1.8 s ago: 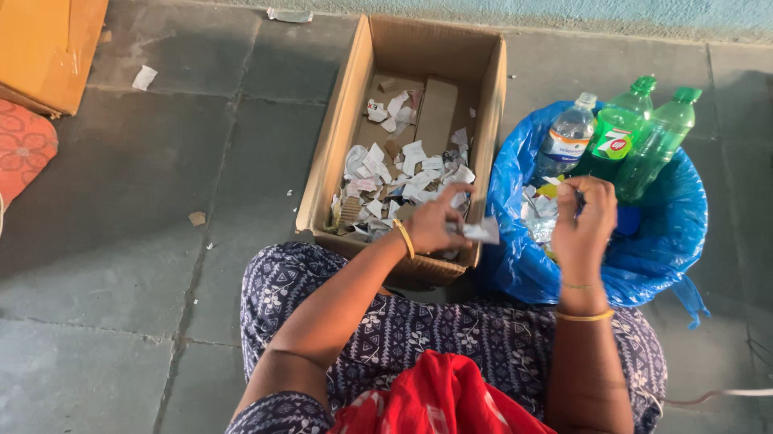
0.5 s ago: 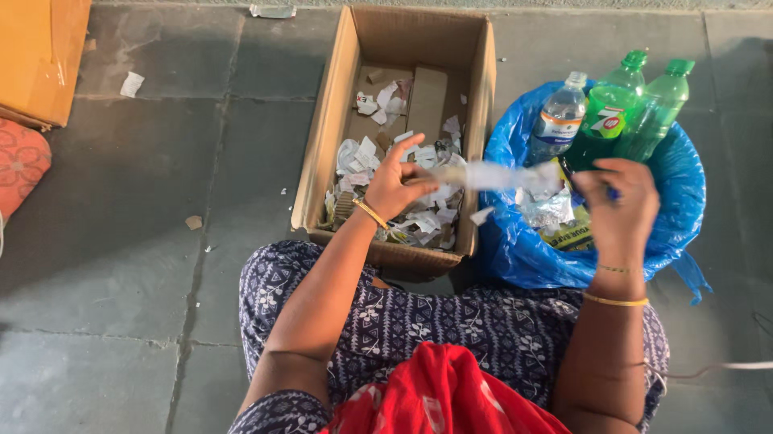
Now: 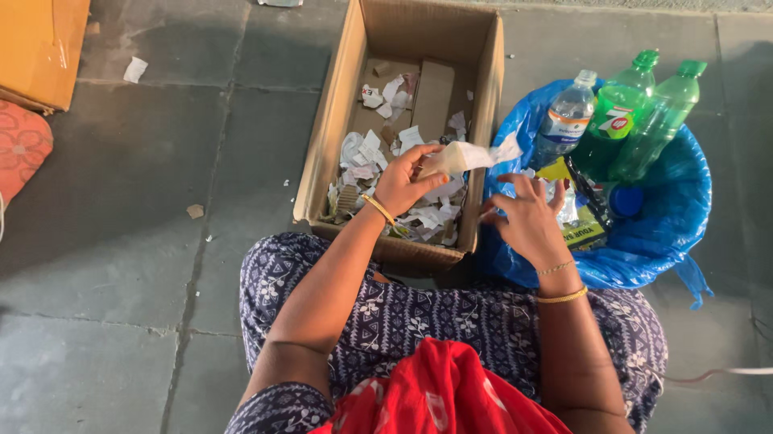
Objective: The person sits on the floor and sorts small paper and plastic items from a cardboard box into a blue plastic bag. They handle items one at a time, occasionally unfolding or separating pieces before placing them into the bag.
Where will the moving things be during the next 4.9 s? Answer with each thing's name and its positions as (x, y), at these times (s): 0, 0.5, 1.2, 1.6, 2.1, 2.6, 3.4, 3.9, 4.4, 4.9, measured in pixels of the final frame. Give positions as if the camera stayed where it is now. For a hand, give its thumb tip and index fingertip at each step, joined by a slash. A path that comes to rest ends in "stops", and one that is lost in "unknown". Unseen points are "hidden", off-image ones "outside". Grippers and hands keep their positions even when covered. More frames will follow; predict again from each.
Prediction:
long beige and white paper strip: (469, 156) (458, 169) (542, 181) (546, 179) (546, 179) (546, 179) hidden hidden hidden hidden
large white paper piece: hidden hidden (450, 194) (477, 184) (548, 210) (548, 210) (548, 210) hidden hidden hidden
tiny white paper scrap: hidden hidden hidden hidden (423, 183) (468, 200) hidden hidden hidden hidden
narrow white paper scrap: hidden hidden hidden hidden hidden hidden hidden (455, 191) (505, 184) (551, 187)
left hand: (445, 180)/(443, 150) (454, 191)/(450, 153) (443, 186)/(441, 180) (445, 186)/(447, 180) (425, 189)/(429, 181) (462, 196)/(466, 167) (439, 225)/(448, 212) (459, 190)/(452, 174) (467, 201)/(467, 185) (443, 217)/(443, 209)
right hand: (492, 218)/(496, 208) (476, 218)/(493, 187) (528, 189)/(537, 178) (507, 193)/(505, 179) (548, 175)/(552, 179) (476, 198)/(482, 184) (562, 172)/(569, 162) (508, 186)/(516, 172) (519, 180)/(520, 176) (540, 183)/(548, 172)

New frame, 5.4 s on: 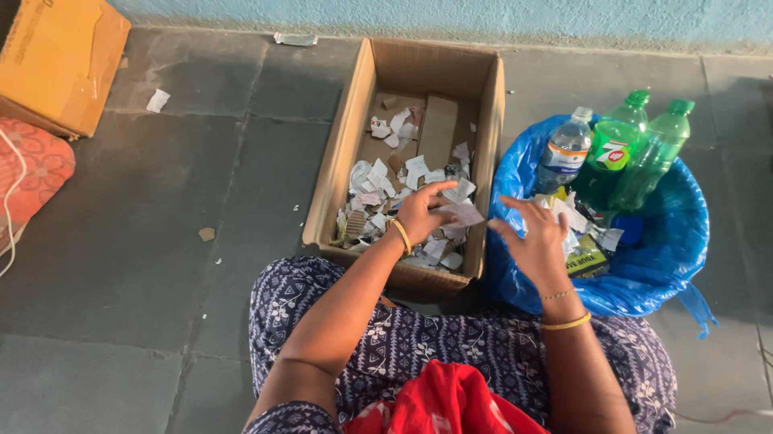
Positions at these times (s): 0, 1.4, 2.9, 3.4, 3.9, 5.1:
white printed paper piece: (461, 215) (563, 237) stops
small folded paper slip: hidden (465, 211) (478, 214) (481, 216) (477, 221) hidden
left hand: (454, 220)/(457, 184) (457, 200)/(454, 193) (462, 214)/(468, 208) (464, 214)/(458, 203) (474, 221)/(464, 213) (453, 224)/(450, 208)
right hand: (493, 225)/(503, 203) (472, 220)/(477, 216) (486, 216)/(483, 212) (497, 218)/(486, 213) (489, 221)/(495, 216) (594, 197)/(594, 193)

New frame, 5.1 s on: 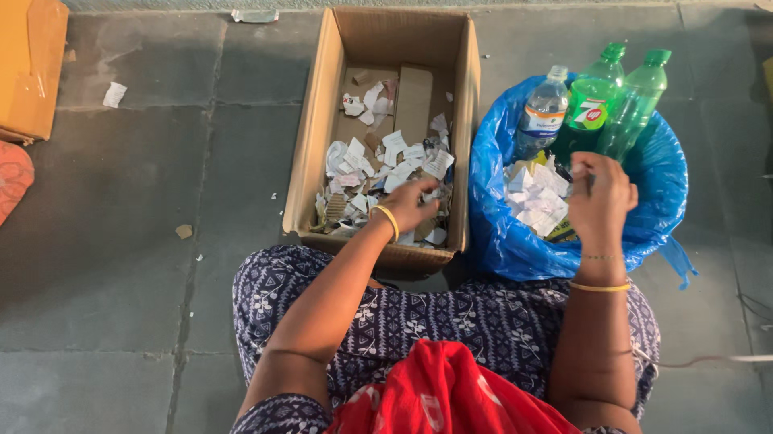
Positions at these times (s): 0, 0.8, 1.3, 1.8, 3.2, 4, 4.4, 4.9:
corrugated cardboard scrap: hidden hidden (433, 197) (453, 193) (516, 189) stops
folded white paper scrap: hidden hidden hidden hidden hidden (432, 183) (442, 193) (451, 204)
left hand: (435, 206)/(431, 191) (432, 210)/(434, 200) (431, 194)/(427, 184) (450, 201)/(447, 186) (416, 218)/(423, 210) (437, 199)/(427, 174) (447, 208)/(439, 187) (450, 204)/(448, 197)
right hand: (574, 167)/(573, 163) (524, 174)/(524, 171) (502, 179)/(502, 176) (467, 194)/(468, 193) (545, 164)/(548, 160) (509, 187)/(530, 160) (457, 200)/(465, 185) (464, 195)/(467, 190)

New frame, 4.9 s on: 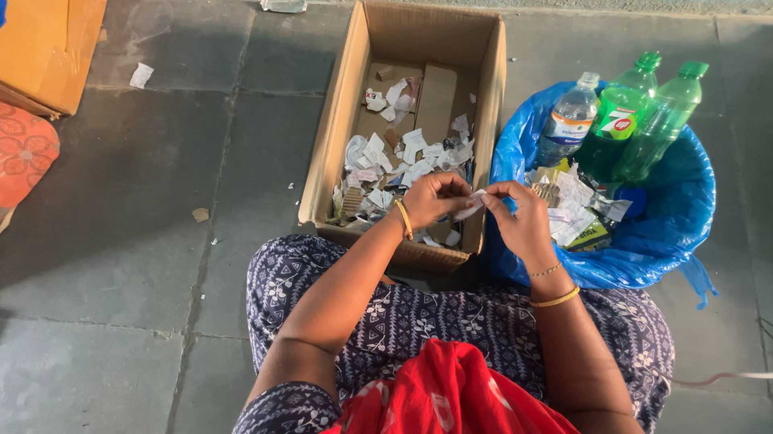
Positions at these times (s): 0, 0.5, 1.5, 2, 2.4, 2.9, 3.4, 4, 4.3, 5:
folded white paper scrap: (471, 205) (572, 190) hidden hidden hidden hidden hidden hidden hidden hidden
creased white paper slip: hidden hidden hidden (464, 204) (467, 201) (457, 174) (458, 189) (456, 196) (543, 180) hidden
left hand: (470, 206)/(468, 198) (380, 142)/(367, 128) (421, 172)/(421, 165) (467, 215)/(475, 183) (466, 217)/(475, 170) (446, 171)/(445, 154) (452, 177)/(450, 154) (447, 181)/(446, 162) (440, 203)/(442, 192) (437, 198)/(438, 191)
right hand: (485, 198)/(489, 192) (555, 181)/(559, 171) (534, 182)/(535, 177) (471, 210)/(472, 201) (477, 209)/(477, 192) (479, 206)/(480, 200) (475, 210)/(479, 202) (468, 214)/(465, 202) (538, 192)/(542, 178) (519, 201)/(523, 195)

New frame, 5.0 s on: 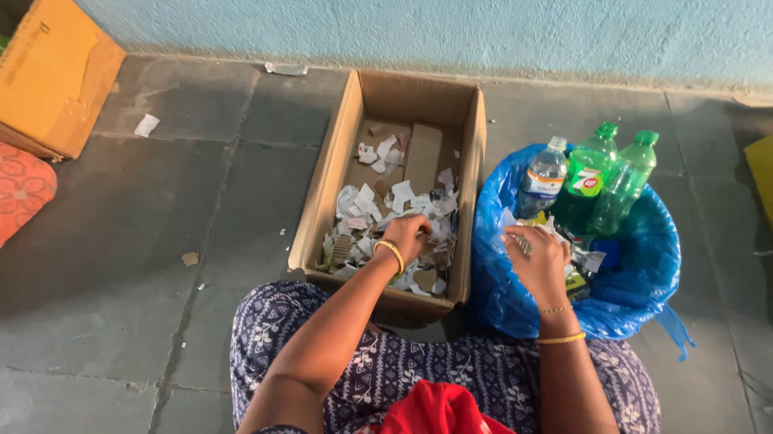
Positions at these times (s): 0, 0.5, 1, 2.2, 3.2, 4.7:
crumpled printed paper scrap: hidden (449, 230) (467, 228) (539, 239) hidden hidden
small white paper scrap: hidden hidden hidden (438, 228) (560, 229) hidden
left hand: (428, 235)/(428, 229) (445, 235)/(439, 232) (454, 238)/(447, 215) (441, 232)/(453, 224) (432, 248)/(440, 233) (420, 247)/(436, 245)
right hand: (503, 239)/(506, 233) (493, 239)/(495, 232) (481, 241)/(487, 226) (555, 224)/(562, 213) (546, 223)/(547, 213) (528, 221)/(532, 215)

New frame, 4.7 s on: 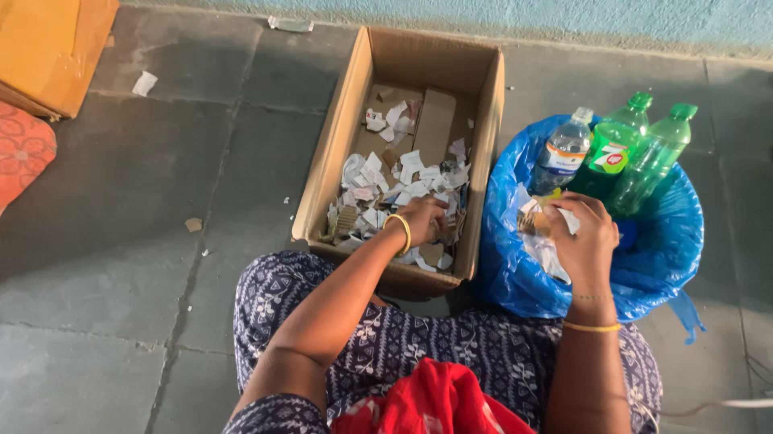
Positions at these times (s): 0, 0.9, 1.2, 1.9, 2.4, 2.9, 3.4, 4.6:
small translucent white scrap: hidden (481, 211) (483, 213) (578, 209) (563, 211) hidden hidden hidden
crumpled white paper scrap: hidden hidden hidden hidden (440, 191) (484, 203) hidden hidden
left hand: (426, 231)/(444, 229) (470, 213)/(464, 180) (470, 209)/(449, 193) (429, 211)/(432, 201) (443, 198)/(437, 180) (471, 217)/(473, 188) (443, 240)/(452, 209) (461, 201)/(457, 188)
right hand: (547, 210)/(552, 205) (491, 212)/(490, 212) (498, 212)/(495, 213) (563, 202)/(573, 190) (543, 203)/(551, 189) (502, 206)/(509, 201) (583, 191)/(590, 184) (499, 211)/(507, 201)

